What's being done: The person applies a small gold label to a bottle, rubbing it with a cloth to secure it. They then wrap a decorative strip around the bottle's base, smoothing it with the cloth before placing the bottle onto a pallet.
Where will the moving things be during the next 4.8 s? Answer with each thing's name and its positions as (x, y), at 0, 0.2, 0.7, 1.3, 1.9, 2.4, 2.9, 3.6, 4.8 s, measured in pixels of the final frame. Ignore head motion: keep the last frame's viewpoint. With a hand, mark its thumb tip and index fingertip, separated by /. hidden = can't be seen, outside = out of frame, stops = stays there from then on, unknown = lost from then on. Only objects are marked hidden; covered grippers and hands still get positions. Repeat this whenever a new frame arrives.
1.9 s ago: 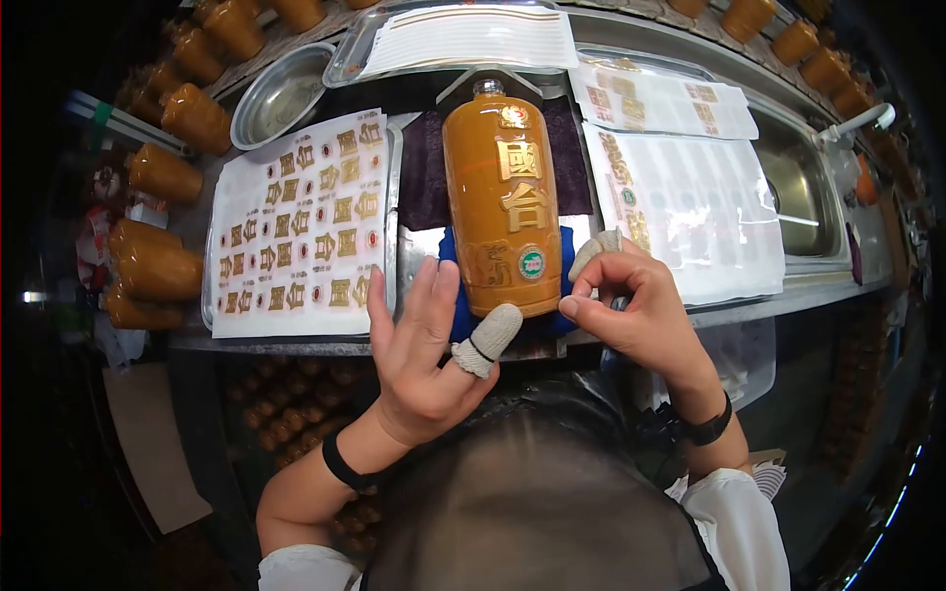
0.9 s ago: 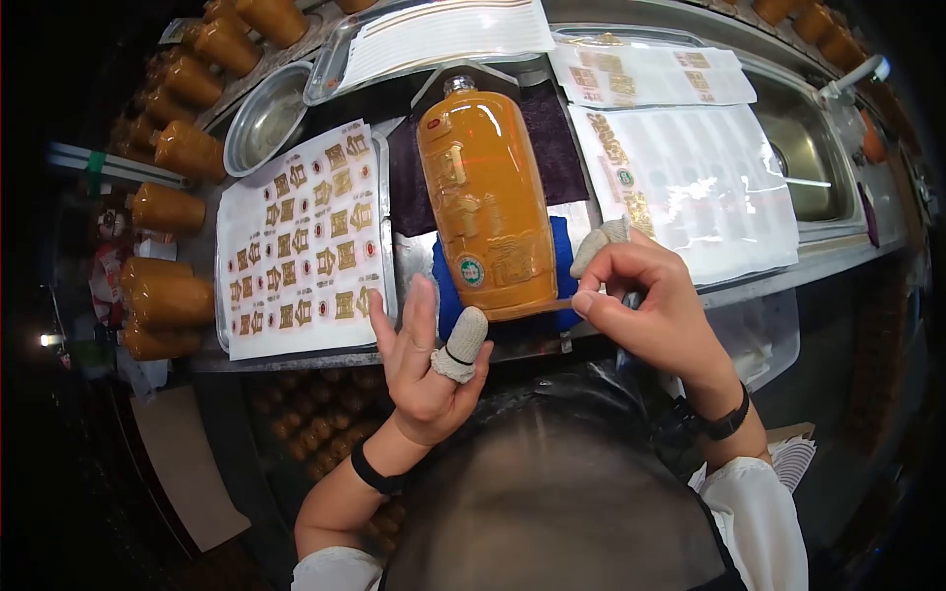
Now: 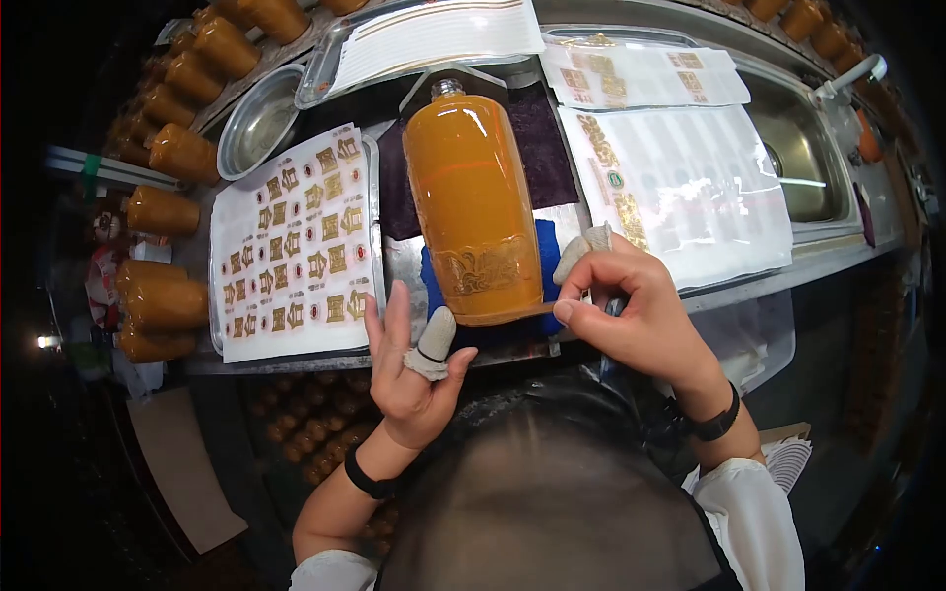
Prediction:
thin gold decorative strip: (510, 315) (515, 312) (529, 308) (514, 311) (505, 318) (508, 313) (524, 309) (498, 314) (500, 309)
left hand: (472, 347)/(446, 309) (472, 345)/(465, 317) (488, 312)/(498, 262) (479, 347)/(478, 316) (495, 318)/(457, 263) (475, 343)/(471, 313) (510, 313)/(490, 252) (474, 356)/(454, 313) (483, 348)/(485, 314)
right hand: (566, 309)/(575, 307) (562, 304)/(571, 302) (558, 301)/(564, 297) (554, 303)/(563, 301) (541, 314)/(550, 312) (543, 309)/(552, 307) (565, 304)/(572, 301) (476, 321)/(522, 290) (513, 307)/(526, 288)

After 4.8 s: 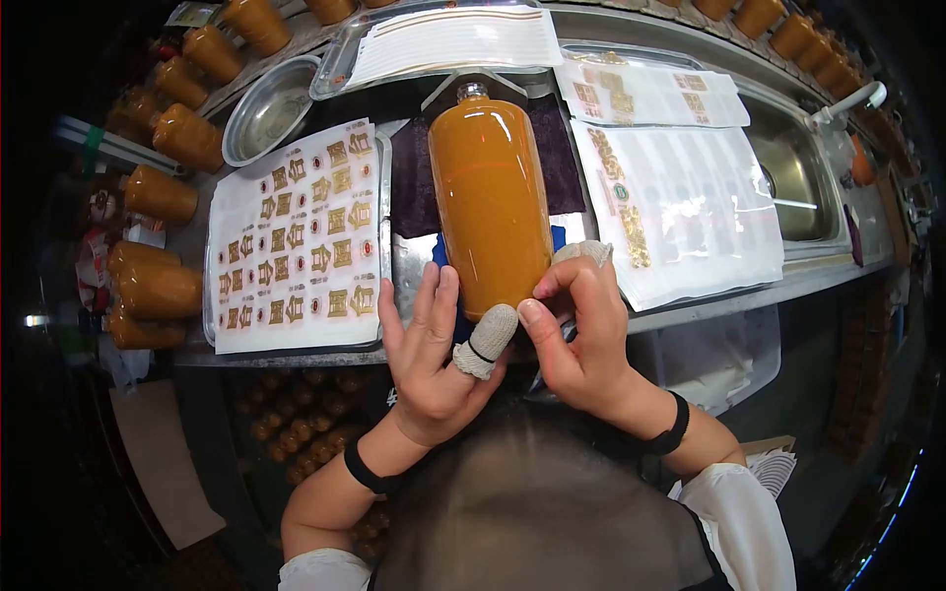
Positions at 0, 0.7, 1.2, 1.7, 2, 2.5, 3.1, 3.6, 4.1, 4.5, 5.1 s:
small gold label: (621, 103) (621, 103) (621, 103) (621, 103) (621, 103) (642, 90) (625, 80) (632, 86) (622, 72) (479, 217) (491, 169)
blue squeegee card: hidden hidden hidden hidden hidden (652, 123) (649, 101) (655, 114) (689, 115) hidden hidden
left hand: (492, 347)/(501, 313) (473, 371)/(487, 344) (495, 317)/(474, 240) (498, 314)/(445, 228) (534, 317)/(487, 215) (509, 319)/(439, 220) (509, 314)/(434, 213) (509, 317)/(435, 219) (490, 310)/(409, 217) (490, 311)/(419, 214) (487, 201)/(444, 160)
right hand: (530, 306)/(544, 288) (549, 366)/(530, 359) (574, 354)/(562, 343) (519, 384)/(487, 358) (562, 373)/(546, 351) (633, 81)/(635, 71) (634, 57)/(637, 57) (646, 62)/(652, 65) (643, 59)/(647, 58) (514, 161)/(528, 143) (480, 88)/(485, 67)

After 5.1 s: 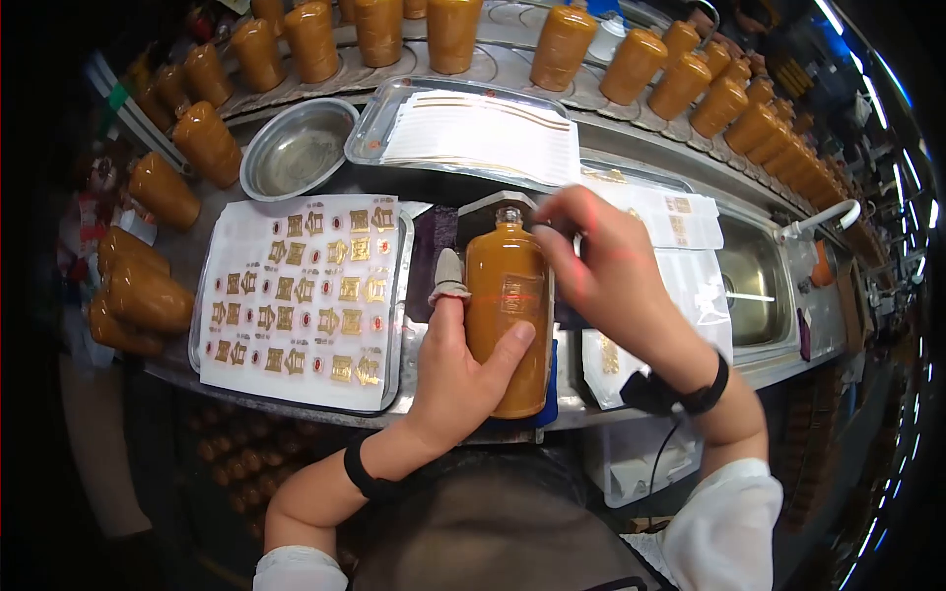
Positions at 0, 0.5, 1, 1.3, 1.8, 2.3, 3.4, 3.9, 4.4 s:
left hand: (518, 331)/(481, 281) (506, 306)/(484, 268) (496, 300)/(475, 254) (494, 297)/(471, 251) (472, 300)/(457, 257) unknown
right hand: (538, 244)/(546, 226) (525, 320)/(558, 275) (522, 315)/(557, 271) (520, 311)/(558, 266) (555, 303)/(558, 272) (528, 316)/(557, 270) (523, 309)/(554, 266) (523, 310)/(555, 270) (522, 301)/(553, 266)

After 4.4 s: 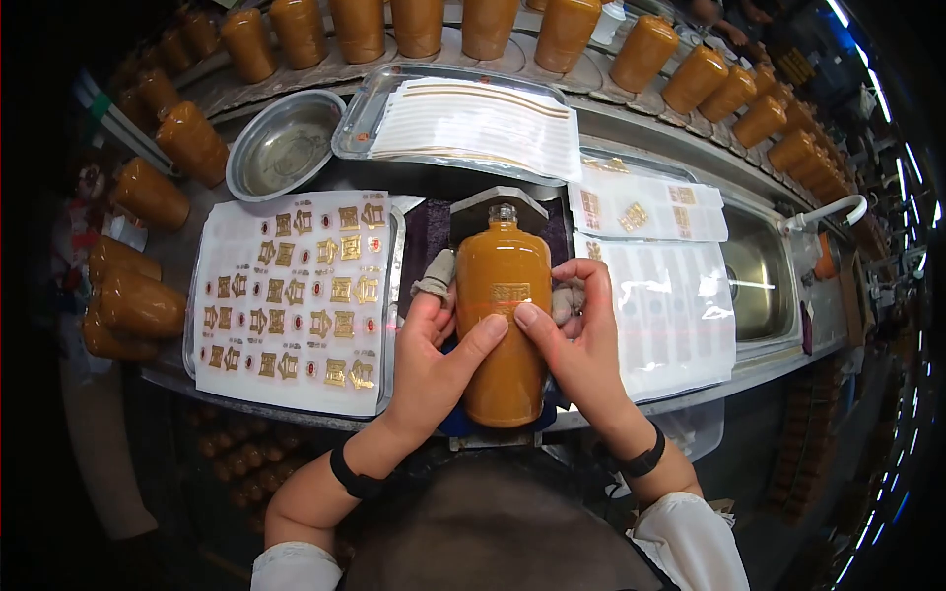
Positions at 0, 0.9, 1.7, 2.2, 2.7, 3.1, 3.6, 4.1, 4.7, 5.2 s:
blue squeegee card: hidden hidden (575, 391) (579, 393) (582, 396) (580, 388) (579, 378) (577, 369) (546, 269) (487, 352)
left hand: (499, 320)/(474, 271) (499, 326)/(476, 280) (465, 324)/(441, 270) (504, 349)/(461, 274) (476, 326)/(453, 269) (492, 341)/(457, 269) (489, 296)/(457, 241) (484, 307)/(454, 251) (495, 358)/(463, 279) (456, 341)/(453, 281)
right hand: (519, 312)/(553, 272) (519, 319)/(555, 275) (554, 324)/(559, 284) (527, 341)/(560, 280) (558, 331)/(559, 282) (525, 348)/(557, 284) (527, 301)/(555, 271) (574, 281)/(574, 273) (542, 266)/(557, 245) (494, 382)/(492, 384)

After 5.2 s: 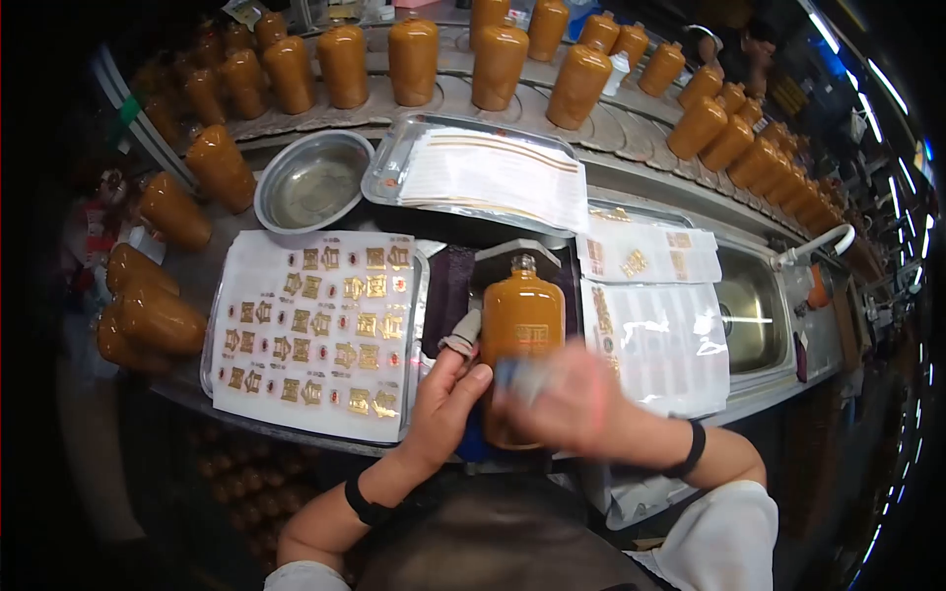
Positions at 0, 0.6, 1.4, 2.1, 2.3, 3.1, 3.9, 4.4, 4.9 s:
amber ceramic bottle: (522, 350) (527, 358) (528, 359) (529, 355) (538, 349) (277, 509) (305, 500) hidden hidden
small gold label: (531, 340) (531, 343) (534, 342) (540, 317) (548, 319) hidden hidden hidden hidden
blue squeegee card: (513, 374) (537, 450) (557, 401) hidden hidden (439, 474) (430, 499) (473, 471) (520, 455)
left hand: (482, 367)/(478, 316) (490, 361)/(483, 308) (513, 399)/(513, 367) (533, 264)/(519, 292) (537, 261)/(532, 271) (276, 504)/(265, 506) (309, 497)/(302, 498) (197, 471)/(192, 463) (158, 189)/(122, 196)
right hand: (517, 401)/(518, 400) (554, 417)/(558, 412) (538, 408)/(558, 392) (581, 439)/(595, 408) (515, 436)/(562, 373) (439, 493)/(418, 423) (418, 501)/(407, 435) (485, 407)/(448, 426) (528, 423)/(514, 413)

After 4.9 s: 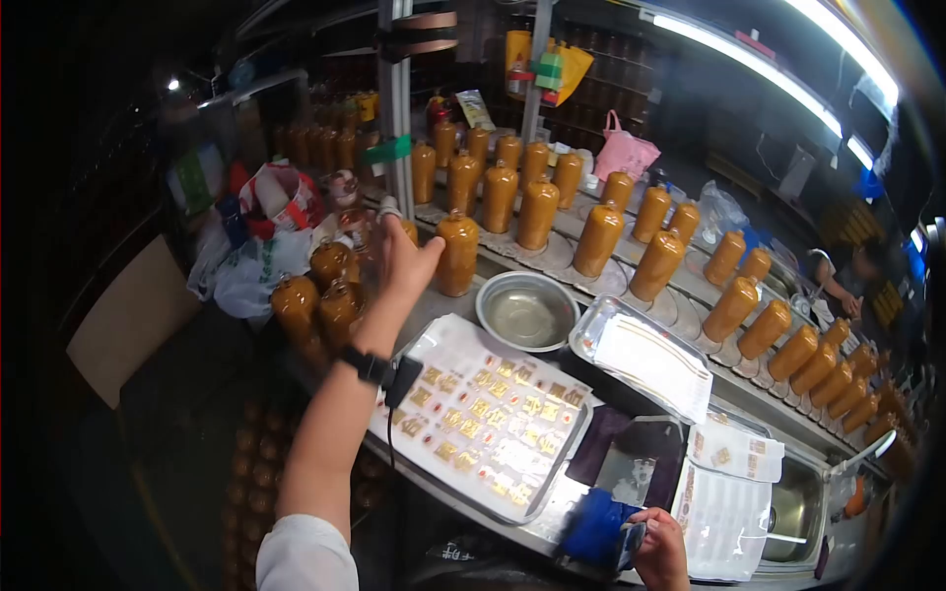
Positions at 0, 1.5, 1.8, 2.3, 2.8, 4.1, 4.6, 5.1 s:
amber ceramic bottle: (402, 239) (637, 501) (634, 496) (637, 491) (637, 490) (643, 488) (659, 480) (669, 481)
large gold character decal: hidden hidden hidden (486, 355) (474, 349) (520, 332) (654, 416) (706, 459)
left hand: (434, 239)/(393, 215) (685, 483)/(660, 460) (671, 475)/(655, 454) (572, 436)/(556, 408) (483, 354)/(457, 317) (505, 308)/(510, 297) (607, 410)/(635, 383) (677, 450)/(672, 442)
right hand: (647, 520)/(638, 514) (637, 557)/(677, 503) (630, 552)/(670, 497) (626, 546)/(670, 493) (622, 545)/(667, 492) (620, 551)/(668, 498) (634, 542)/(673, 491) (663, 524)/(682, 485)

